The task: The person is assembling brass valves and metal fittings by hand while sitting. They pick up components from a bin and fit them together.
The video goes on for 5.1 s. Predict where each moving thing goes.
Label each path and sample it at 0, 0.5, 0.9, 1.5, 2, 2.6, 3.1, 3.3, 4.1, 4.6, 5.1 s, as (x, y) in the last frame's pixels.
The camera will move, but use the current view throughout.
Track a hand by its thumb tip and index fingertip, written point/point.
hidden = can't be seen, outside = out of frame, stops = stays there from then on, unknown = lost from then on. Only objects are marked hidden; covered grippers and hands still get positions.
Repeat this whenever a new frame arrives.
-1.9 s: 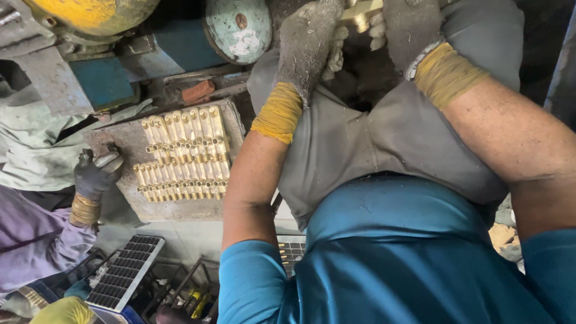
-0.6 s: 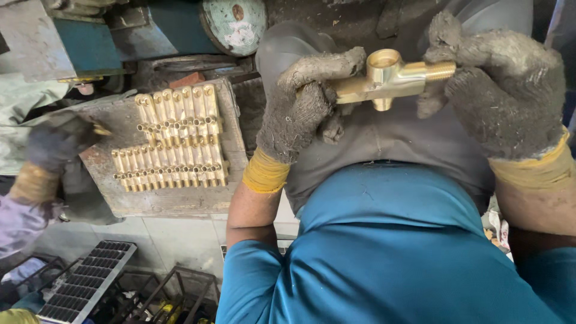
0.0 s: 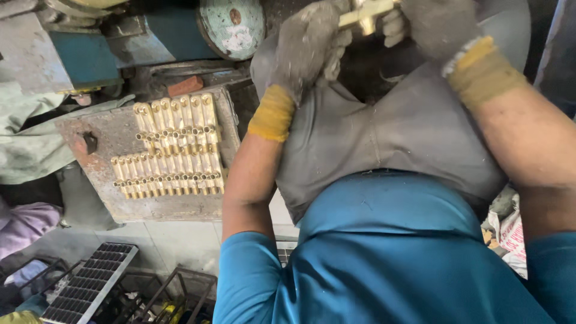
brass valve body: (366, 13) (370, 5) (365, 7) (393, 72) (373, 13) (364, 0) outside outside outside outside outside
left hand: (338, 10)/(345, 15) (350, 8)/(354, 25) outside/(343, 19) (351, 90)/(348, 43) (341, 15)/(352, 15) outside/(344, 2) outside/(359, 3) outside/(374, 4) outside outside outside
right hand: (398, 16)/(394, 17) (389, 10)/(386, 16) (388, 19)/(390, 20) (452, 59)/(449, 40) (401, 12)/(395, 18) outside/(384, 1) (389, 18)/(394, 21) (395, 12)/(399, 7) (410, 18)/(415, 12) outside outside

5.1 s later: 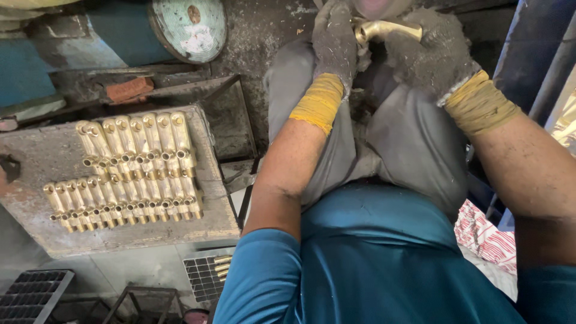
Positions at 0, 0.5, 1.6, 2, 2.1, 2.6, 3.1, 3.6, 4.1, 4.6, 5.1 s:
brass valve body: (378, 30) (378, 62) (381, 31) (376, 24) (376, 25) (374, 21) (396, 119) (428, 127) (376, 7) (376, 6) (413, 39)
left hand: (341, 5)/(349, 2) (363, 32)/(367, 40) outside/(364, 8) outside/(363, 3) outside/(361, 4) outside/(363, 9) (348, 93)/(357, 79) (360, 111)/(344, 51) (362, 19)/(354, 15) (364, 6)/(363, 22) (366, 28)/(356, 50)
right hand: (411, 23)/(386, 30) (387, 100)/(404, 64) (390, 46)/(393, 38) (386, 42)/(386, 31) (389, 44)/(389, 31) (379, 30)/(375, 34) (420, 132)/(437, 109) (473, 107)/(465, 89) (384, 13)/(383, 8) (369, 10)/(374, 12) (414, 14)/(405, 21)

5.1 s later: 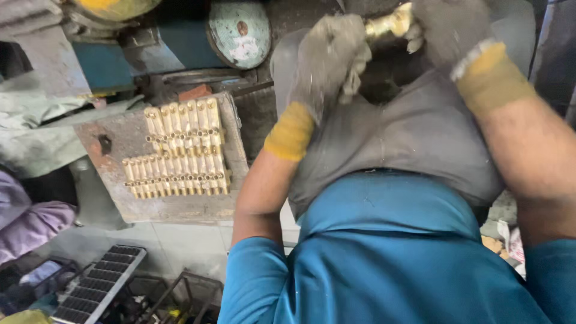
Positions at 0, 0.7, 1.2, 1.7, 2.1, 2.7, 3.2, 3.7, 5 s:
brass valve body: (392, 23) (300, 155) (210, 208) (203, 198) (223, 181) stops
brass valve body: hidden hidden hidden hidden hidden hidden hidden (477, 164) (372, 45)
reddish-brown polishing compound bar: hidden hidden hidden hidden hidden outside outside outside (511, 93)
left hand: (358, 21)/(354, 43) (274, 164)/(288, 140) (230, 202)/(241, 191) (226, 196)/(239, 193) (233, 189)/(245, 176) (298, 107)/(278, 82) (315, 95)/(317, 72) (443, 169)/(444, 101) (352, 15)/(352, 16)
right hand: (410, 6)/(403, 14) (357, 142)/(364, 139) (343, 137)/(338, 130) (418, 122)/(422, 116) (470, 146)/(476, 141) outside outside (500, 192)/(524, 170) (503, 32)/outside

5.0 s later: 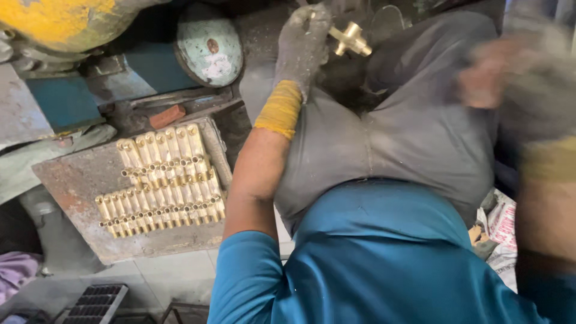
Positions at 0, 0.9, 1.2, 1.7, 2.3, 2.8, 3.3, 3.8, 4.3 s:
brass valve body: (349, 40) (349, 35) (348, 48) (360, 89) (341, 26) (344, 27) (340, 24) (344, 25) (337, 22)
reddish-brown polishing compound bar: (488, 74) (374, 30) hidden hidden hidden hidden hidden hidden hidden
left hand: (327, 11)/(326, 13) (328, 6)/(327, 15) (331, 22)/(323, 31) (355, 85)/(346, 46) (337, 40)/(331, 18) (333, 16)/(331, 10) (325, 7)/(334, 14) (331, 9)/(338, 13) (330, 7)/(340, 22)
right hand: (475, 15)/outside (360, 35)/(366, 10) (428, 67)/(443, 31) (474, 134)/(494, 78) (337, 65)/(334, 56) (334, 60)/(337, 65) (332, 54)/(338, 62) (332, 56)/(333, 58) (335, 39)/(335, 52)

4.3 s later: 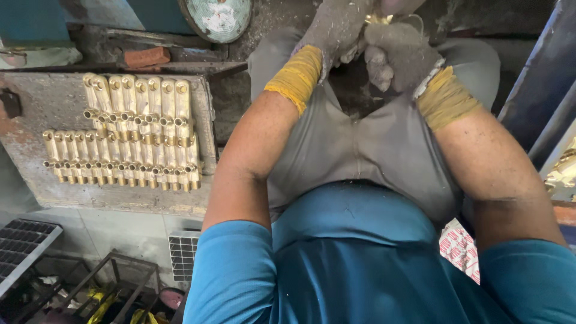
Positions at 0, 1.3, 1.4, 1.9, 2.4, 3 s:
brass valve body: (378, 19) (378, 20) (377, 16) (365, 84) (375, 92) (390, 61)
left hand: (375, 1)/(379, 20) (365, 16)/(361, 32) (364, 22)/(360, 34) (365, 113)/(363, 86) (393, 146)/(371, 102) (380, 92)/(381, 74)
right hand: (369, 37)/(367, 51) (370, 54)/(373, 56) (369, 33)/(370, 43) (380, 110)/(374, 68) (369, 140)/(380, 113) (441, 36)/(434, 24)

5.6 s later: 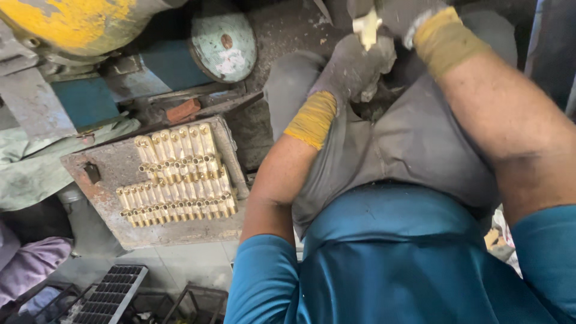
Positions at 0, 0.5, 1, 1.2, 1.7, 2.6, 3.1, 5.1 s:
brass valve body: (367, 25) (375, 23) (374, 20) (385, 27) (409, 102) (350, 39) (356, 28) (343, 32)
left hand: (393, 35)/(391, 49) (390, 48)/(386, 55) (386, 28)/(382, 63) (380, 52)/(376, 79) (289, 127)/(274, 112) (336, 25)/(336, 23) (349, 7)/(352, 14) (333, 24)/(330, 15)
right hand: (380, 14)/(387, 9) (378, 18)/(387, 14) (384, 20)/(389, 14) (395, 24)/(397, 22) (484, 101)/(517, 68) (348, 72)/(361, 79) (349, 66)/(356, 76) (353, 61)/(354, 62)

